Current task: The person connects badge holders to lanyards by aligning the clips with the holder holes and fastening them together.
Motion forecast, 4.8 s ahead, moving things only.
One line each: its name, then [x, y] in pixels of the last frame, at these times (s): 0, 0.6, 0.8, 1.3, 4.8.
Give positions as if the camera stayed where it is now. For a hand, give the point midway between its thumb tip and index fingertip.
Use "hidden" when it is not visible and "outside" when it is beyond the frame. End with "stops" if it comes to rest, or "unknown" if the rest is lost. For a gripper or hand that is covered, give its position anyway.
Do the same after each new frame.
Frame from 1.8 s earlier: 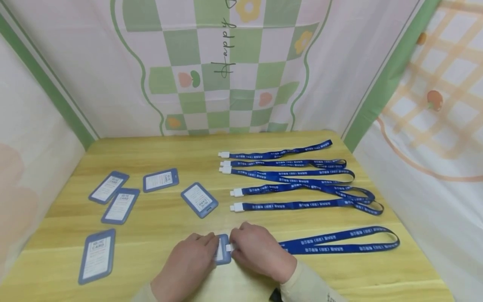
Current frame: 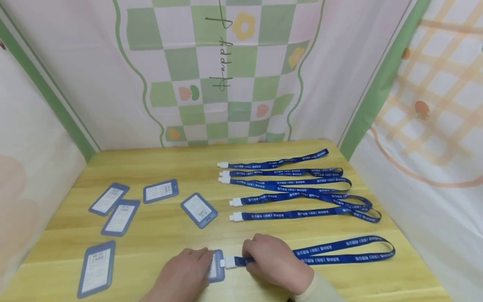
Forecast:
blue badge holder: [213, 266] [215, 274] [217, 276] stops
blue lanyard with white clip: [313, 256] [319, 258] [322, 258] [330, 257] [325, 262]
left hand: [222, 269] [223, 276] [224, 279] [226, 283] [234, 285]
right hand: [255, 264] [274, 267] [279, 267] [289, 265] [248, 221]

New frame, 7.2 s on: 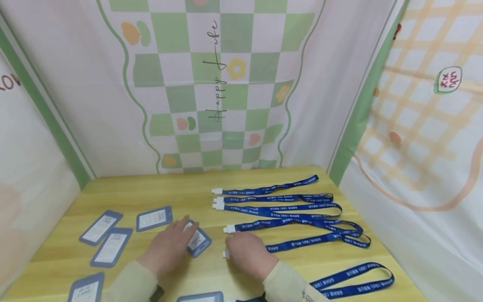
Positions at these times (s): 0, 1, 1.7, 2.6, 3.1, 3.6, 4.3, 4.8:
left hand: [199, 232] [203, 241] [201, 244] [199, 249] [202, 248] [202, 249] stops

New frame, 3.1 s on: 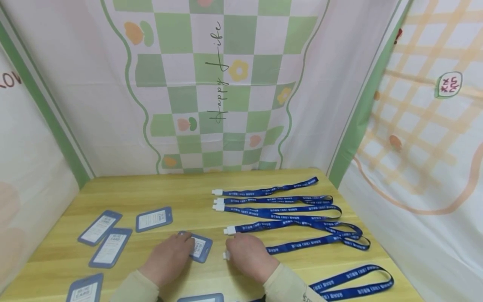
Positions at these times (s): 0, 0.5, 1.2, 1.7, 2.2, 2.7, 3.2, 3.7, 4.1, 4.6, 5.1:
blue badge holder: [195, 247] [196, 248] [197, 249] [198, 249] [198, 249] [198, 249] [199, 251] [200, 251] stops

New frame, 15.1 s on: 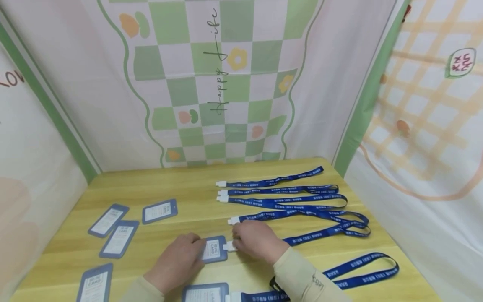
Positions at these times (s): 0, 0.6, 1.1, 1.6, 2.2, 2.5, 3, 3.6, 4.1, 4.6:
blue badge holder: [208, 250] [207, 256] [207, 259] [207, 265] [207, 271] stops
left hand: [216, 251] [215, 257] [216, 261] [218, 269] [217, 275] [216, 276] [216, 277] [217, 274] [215, 262] [207, 245]
right hand: [243, 240] [249, 224] [247, 221] [246, 220] [245, 220] [241, 222] stops

